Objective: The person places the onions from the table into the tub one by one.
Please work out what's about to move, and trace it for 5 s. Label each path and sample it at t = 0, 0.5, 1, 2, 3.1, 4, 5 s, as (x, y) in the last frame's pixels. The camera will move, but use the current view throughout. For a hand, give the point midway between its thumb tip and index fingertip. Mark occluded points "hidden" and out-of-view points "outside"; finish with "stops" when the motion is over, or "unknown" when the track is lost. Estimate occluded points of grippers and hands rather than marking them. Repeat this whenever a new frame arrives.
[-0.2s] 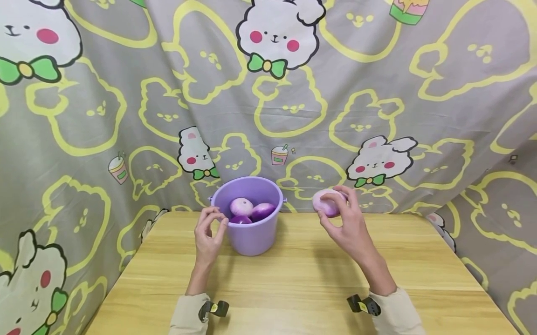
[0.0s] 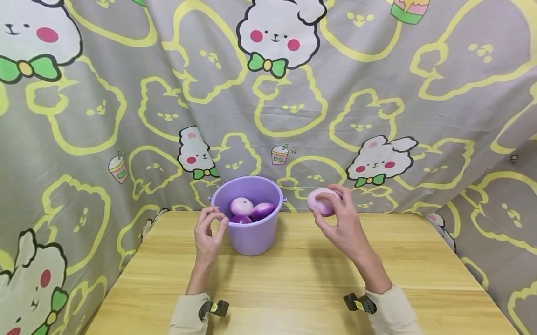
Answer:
peeled purple onion: (322, 202) (307, 202) (295, 199) (273, 195) (257, 203) (257, 211) (257, 211)
right hand: (317, 207) (301, 207) (288, 204) (267, 200) (249, 207) (251, 208) (275, 214)

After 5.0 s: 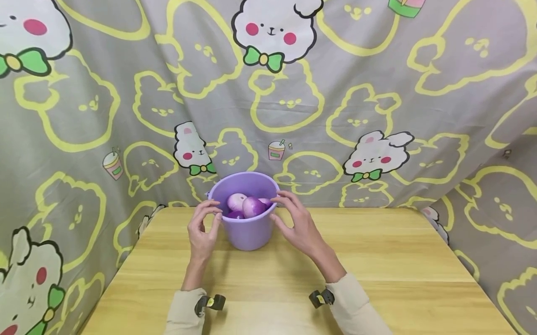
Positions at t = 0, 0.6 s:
right hand: (272, 210) (296, 210)

